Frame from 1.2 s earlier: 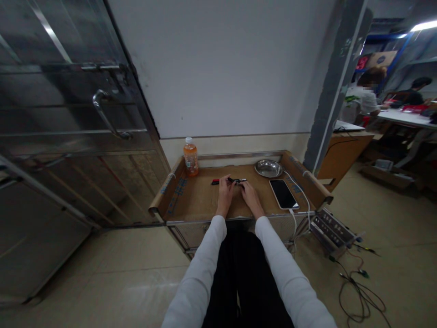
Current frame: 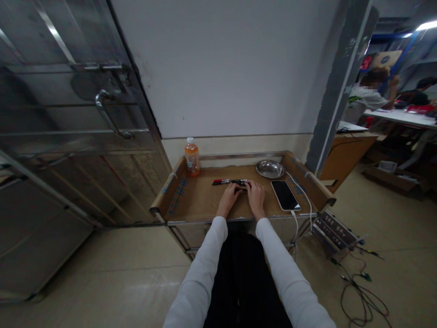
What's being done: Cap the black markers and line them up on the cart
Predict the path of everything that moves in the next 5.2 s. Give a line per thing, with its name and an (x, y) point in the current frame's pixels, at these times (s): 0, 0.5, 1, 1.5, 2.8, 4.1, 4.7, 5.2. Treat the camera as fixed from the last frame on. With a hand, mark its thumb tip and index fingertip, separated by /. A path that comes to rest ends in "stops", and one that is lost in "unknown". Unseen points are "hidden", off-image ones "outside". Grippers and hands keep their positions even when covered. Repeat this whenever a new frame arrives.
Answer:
black marker: (219, 184) (219, 184) (219, 184) (219, 184) (221, 183) (235, 183) (235, 183) (241, 186)
left hand: (240, 190)/(240, 189) (233, 187)/(236, 186) (237, 191)/(239, 189) (235, 188)/(236, 188) (224, 188)/(221, 182) (234, 183)/(231, 177) (228, 182)/(227, 177) (238, 190)/(240, 189)

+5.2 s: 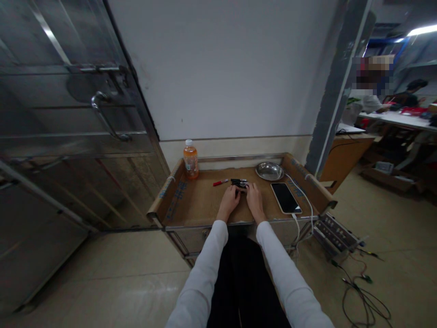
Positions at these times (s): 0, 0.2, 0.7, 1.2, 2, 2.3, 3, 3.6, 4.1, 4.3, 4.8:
red-capped marker: (221, 182) (221, 182) (221, 182) (221, 182) (221, 182) (221, 183) (237, 185) (236, 188) (241, 188) (243, 191) (242, 193)
left hand: (238, 193)/(240, 192) (237, 193)/(239, 192) (234, 190)/(237, 189) (235, 191)/(237, 191) (224, 190)/(221, 182) (221, 190)/(220, 188) (235, 186)/(235, 182) (229, 184)/(229, 181) (234, 186)/(236, 184) (237, 190)/(240, 188) (235, 194)/(239, 194)
right hand: (249, 187)/(246, 185) (248, 187)/(244, 184) (241, 193)/(238, 189) (246, 191)/(243, 190) (244, 194)/(240, 193) (244, 195)/(238, 193) (243, 192)/(239, 185) (243, 191)/(239, 190) (255, 187)/(250, 184) (252, 190)/(249, 189) (246, 197)/(244, 196)

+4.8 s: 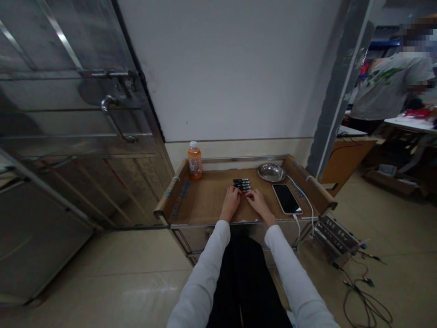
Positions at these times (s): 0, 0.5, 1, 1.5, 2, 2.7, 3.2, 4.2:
left hand: (238, 195)/(241, 194) (239, 194)/(240, 193) (228, 190)/(229, 185) (228, 190)/(228, 188) (228, 192)/(229, 187) (237, 194)/(240, 192) (238, 194)/(241, 193) (239, 186)/(240, 185)
right hand: (249, 197)/(246, 197) (250, 194)/(248, 193) (256, 191)/(254, 188) (257, 192)/(254, 186) (257, 193)/(253, 186) (252, 195)/(248, 194) (251, 196)/(249, 194) (249, 186)/(247, 185)

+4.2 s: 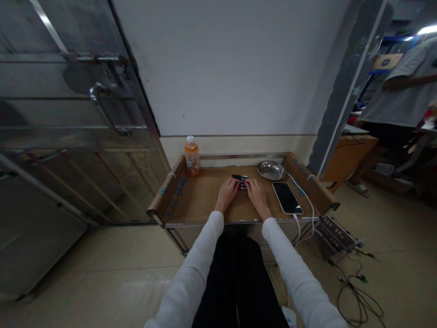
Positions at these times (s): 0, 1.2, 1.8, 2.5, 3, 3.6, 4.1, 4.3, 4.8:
red-capped marker: (242, 188) (242, 189) (242, 186) (242, 186) (230, 186) (216, 185) stops
left hand: (238, 184)/(239, 183) (241, 191)/(242, 187) (239, 187)/(239, 185) (239, 186)/(242, 182) (231, 183)/(232, 181) (228, 185)/(231, 184) (235, 189)/(237, 187) stops

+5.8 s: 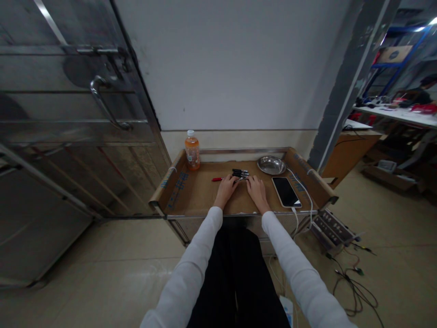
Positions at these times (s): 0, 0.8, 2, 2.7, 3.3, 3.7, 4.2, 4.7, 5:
black marker: (240, 179) (224, 178) (219, 178) stops
left hand: (238, 182)/(239, 180) (225, 179)/(225, 179) (232, 180)/(235, 177) (237, 181)/(240, 180) (237, 181)/(242, 177) (239, 182)/(243, 173) (238, 181)/(238, 179) (234, 180)/(236, 178) (234, 180)/(236, 175)
right hand: (249, 181)/(247, 179) (248, 183)/(243, 175) (247, 182)/(244, 180) (245, 182)/(243, 180) (243, 182)/(241, 178) (245, 179)/(243, 178) (249, 178)/(248, 177) (249, 178)/(248, 176) (244, 180)/(239, 170)

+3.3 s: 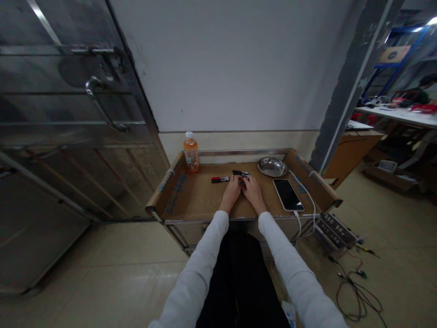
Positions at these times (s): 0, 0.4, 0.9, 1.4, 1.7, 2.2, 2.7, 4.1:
black marker: (242, 179) (243, 178) (242, 179) (241, 178) (235, 178) (224, 181) (223, 181) (219, 183)
left hand: (238, 183)/(243, 179) (239, 184)/(243, 175) (238, 184)/(239, 182) (235, 183)/(236, 180) (234, 182)/(236, 177) (222, 185)/(223, 182) (220, 185)/(221, 182) (238, 183)/(240, 182)

